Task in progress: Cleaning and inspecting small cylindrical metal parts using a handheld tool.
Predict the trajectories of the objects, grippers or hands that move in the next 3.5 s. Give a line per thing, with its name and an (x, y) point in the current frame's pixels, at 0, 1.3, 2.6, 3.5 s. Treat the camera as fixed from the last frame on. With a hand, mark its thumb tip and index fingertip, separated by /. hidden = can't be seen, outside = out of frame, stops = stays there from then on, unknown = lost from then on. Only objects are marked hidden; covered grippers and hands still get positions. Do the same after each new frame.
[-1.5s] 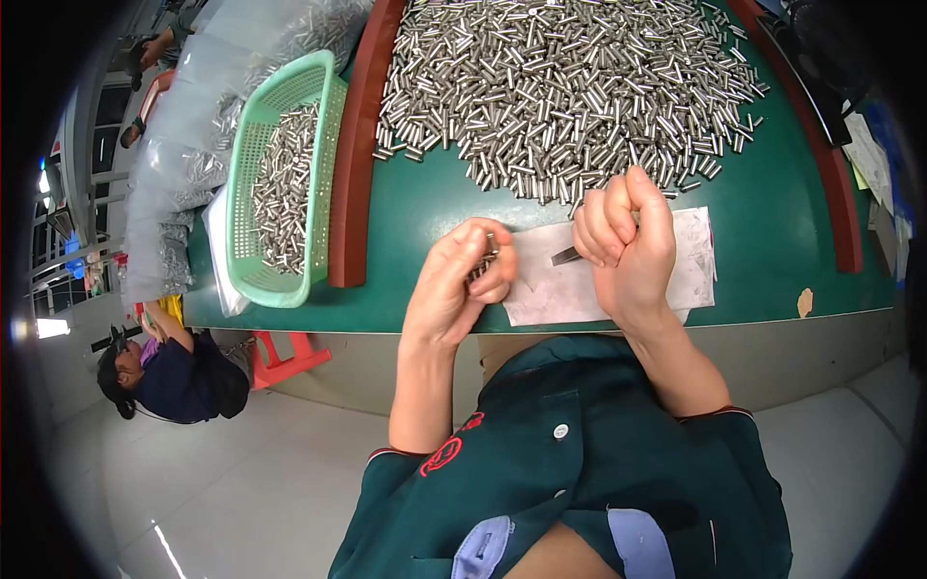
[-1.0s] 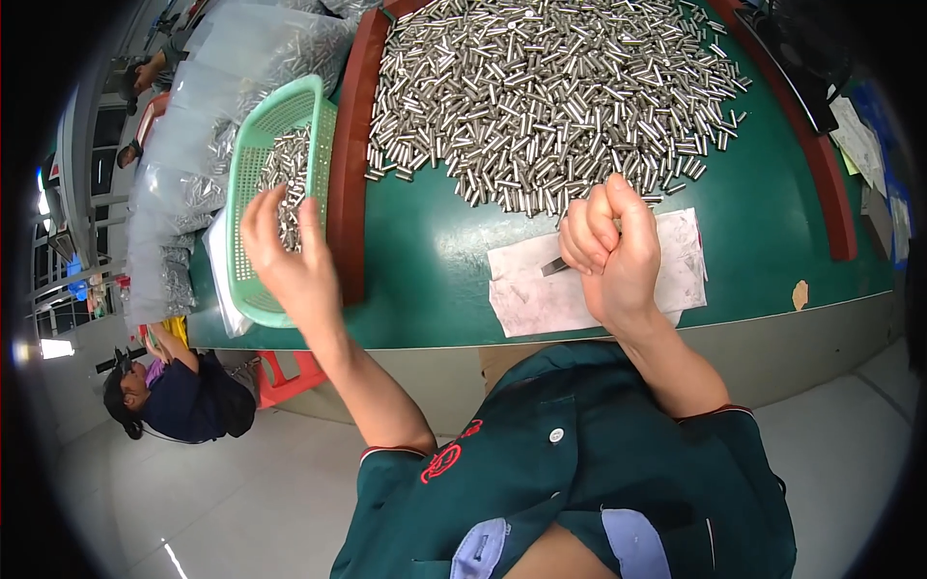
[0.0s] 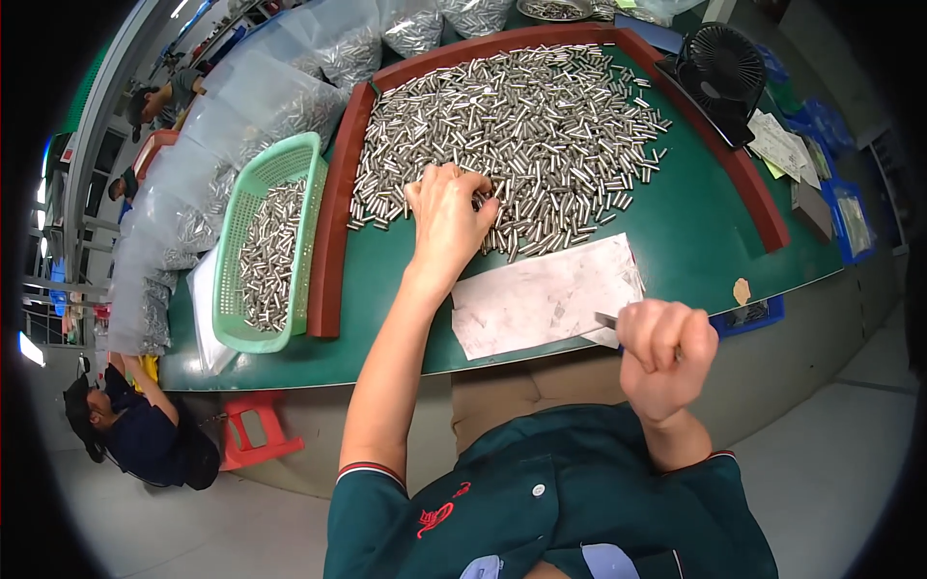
flat metal scraper with tape-wrapped handle: (634, 329) hidden (726, 274) (717, 284)
small steel pin: hidden (442, 163) (506, 91) outside
left hand: (486, 202)/(479, 191) (427, 156)/(431, 158) (502, 98)/(508, 92) outside
right hand: (684, 309)/(663, 363) (743, 370)/(716, 396) (714, 254)/(724, 274) (701, 272)/(716, 290)

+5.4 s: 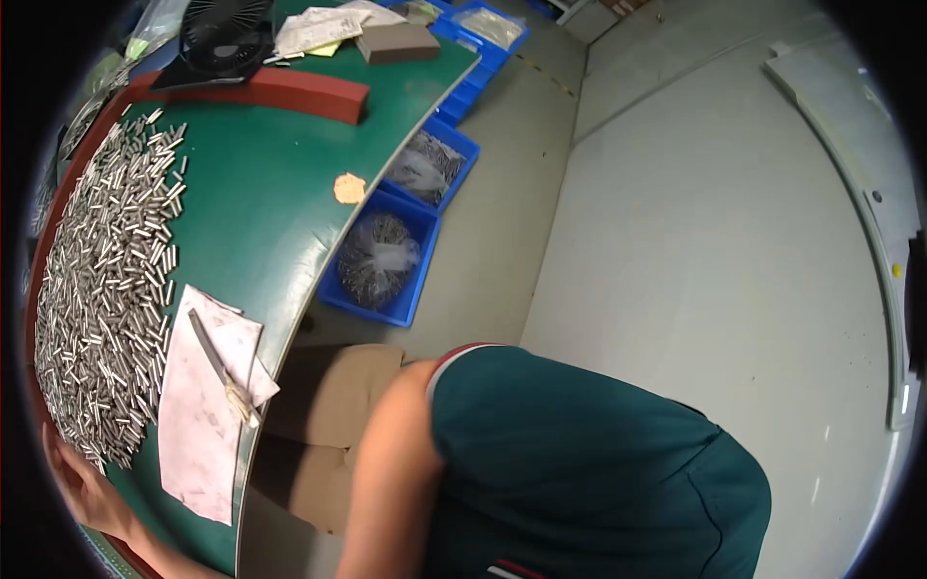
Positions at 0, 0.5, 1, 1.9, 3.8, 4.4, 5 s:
flat metal scraper with tape-wrapped handle: (222, 368) (222, 368) (222, 368) (222, 368) (222, 368) (211, 334) (190, 359)
small steel pin: hidden hidden hidden hidden hidden (153, 411) (181, 429)

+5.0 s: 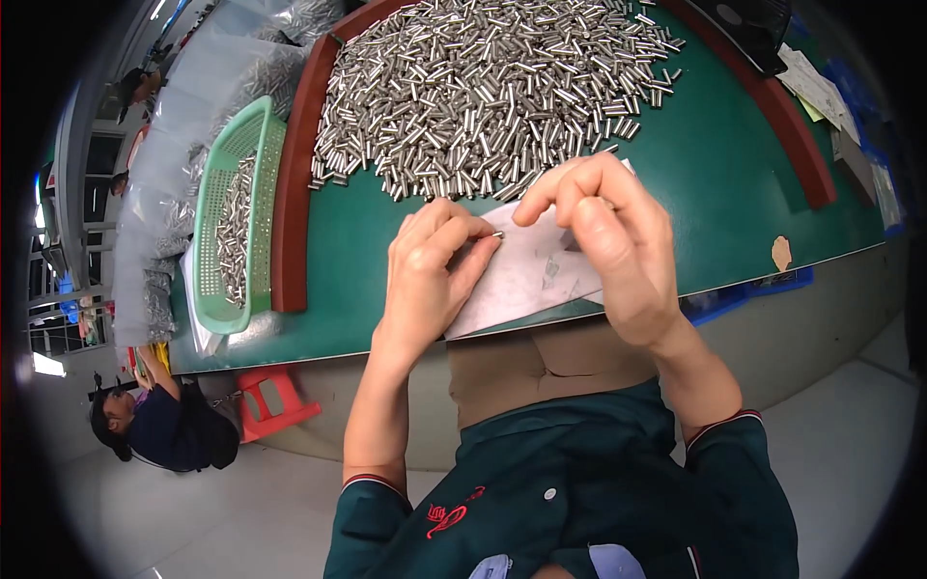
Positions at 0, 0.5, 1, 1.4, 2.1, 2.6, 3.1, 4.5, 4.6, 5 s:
flat metal scraper with tape-wrapped handle: (611, 224) (584, 220) (553, 219) (551, 205) (545, 212) (541, 217) (542, 223) stops
small steel pin: hidden hidden hidden hidden hidden hidden hidden hidden (457, 196) (444, 231)
left hand: (486, 242)/(479, 235) (488, 244)/(481, 237) (490, 245)/(480, 238) (491, 245)/(484, 238) (489, 244)/(484, 237) (490, 244)/(485, 238) (485, 238)/(484, 230) (457, 211)/(440, 198) (460, 203)/(441, 194) (433, 229)/(443, 222)
right hand: (577, 206)/(569, 222) (616, 146)/(575, 202) (556, 145)/(567, 220) (574, 118)/(583, 200) unknown

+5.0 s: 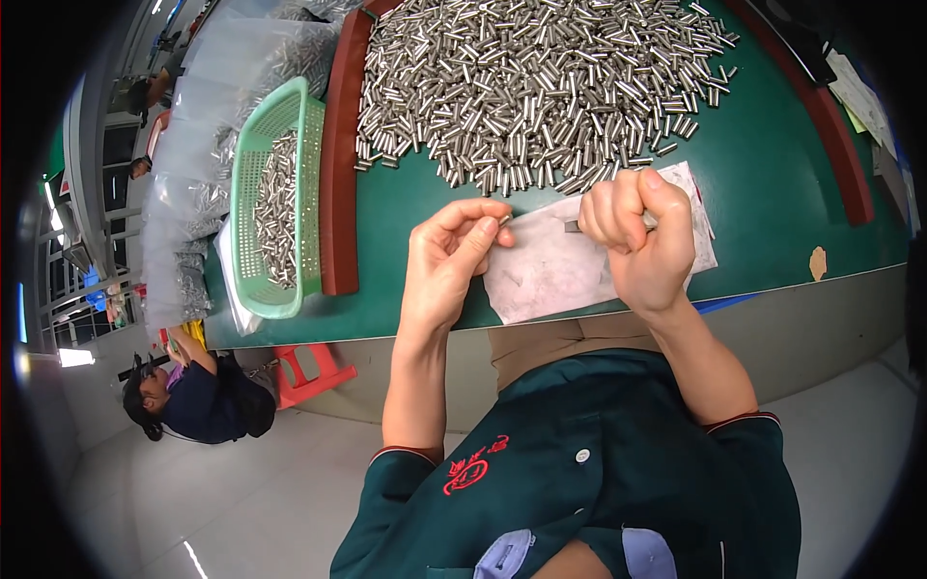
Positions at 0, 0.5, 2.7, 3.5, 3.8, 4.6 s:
left hand: (492, 218)/(501, 210) (477, 216)/(500, 217) (472, 198)/(461, 202) (421, 211)/(437, 224) (387, 218)/(414, 237) (494, 265)/(468, 263)

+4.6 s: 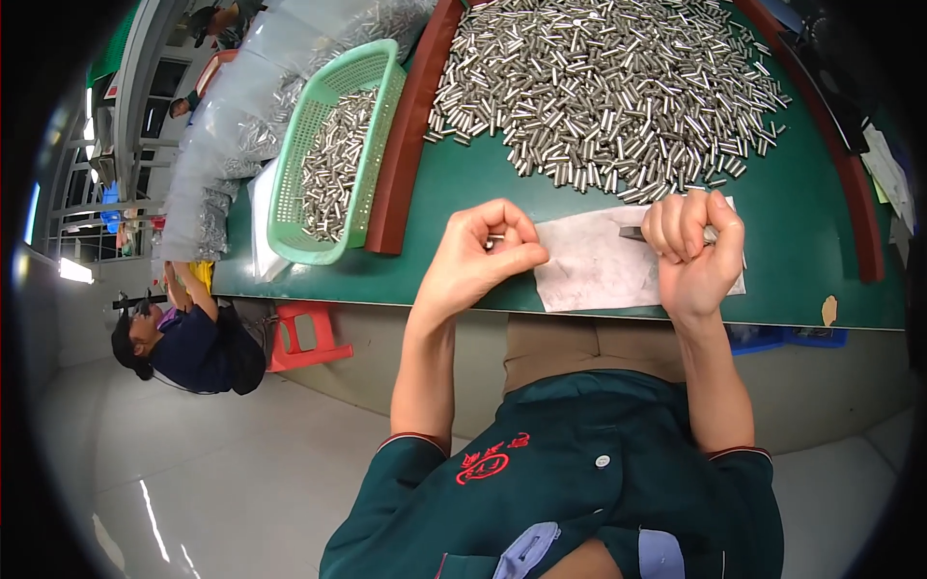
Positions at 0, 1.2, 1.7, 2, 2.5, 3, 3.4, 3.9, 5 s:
small steel pin: hidden (523, 169) (542, 182) (540, 216) hidden hidden hidden hidden hidden
left hand: (550, 252)/(521, 248) (518, 172)/(532, 180) (537, 189)/(543, 193) (526, 218)/(518, 220) (512, 184)/(505, 190) (500, 176)/(509, 184) (505, 180)/(513, 167) (501, 176)/(517, 169) (537, 174)/(539, 179)

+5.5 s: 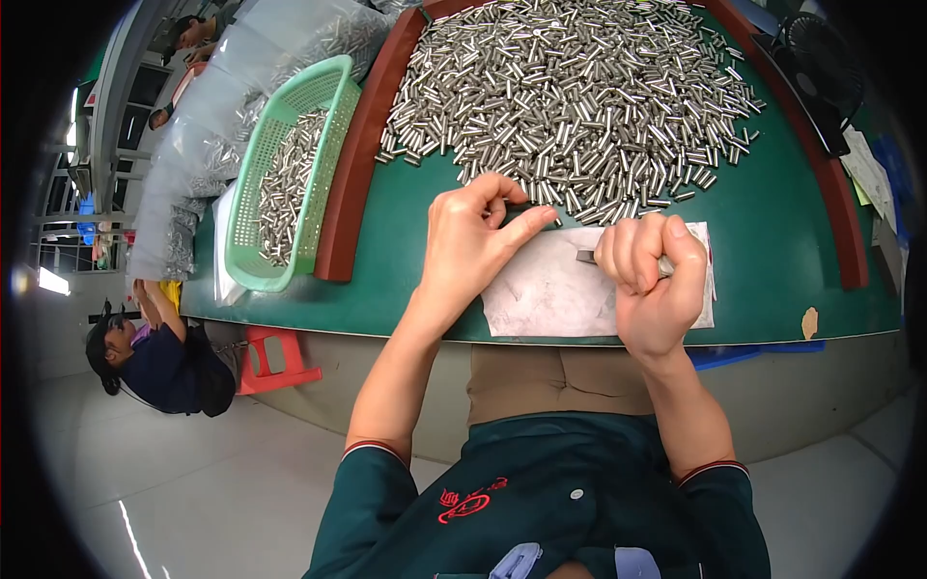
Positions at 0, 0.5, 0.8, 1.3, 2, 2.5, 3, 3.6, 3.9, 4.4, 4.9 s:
small steel pin: hidden (548, 204) (507, 206) (507, 206) hidden hidden hidden hidden hidden hidden hidden
small steel pin: hidden hidden hidden hidden hidden (501, 208) (493, 209) (551, 260) (552, 261) (554, 262) (486, 231)
left hand: (538, 214)/(514, 211) (531, 214)/(530, 205) (495, 208)/(500, 205) (493, 200)/(513, 198) (471, 172)/(472, 202) (491, 219)/(478, 210) (486, 210)/(486, 215) (536, 265)/(532, 261) unknown

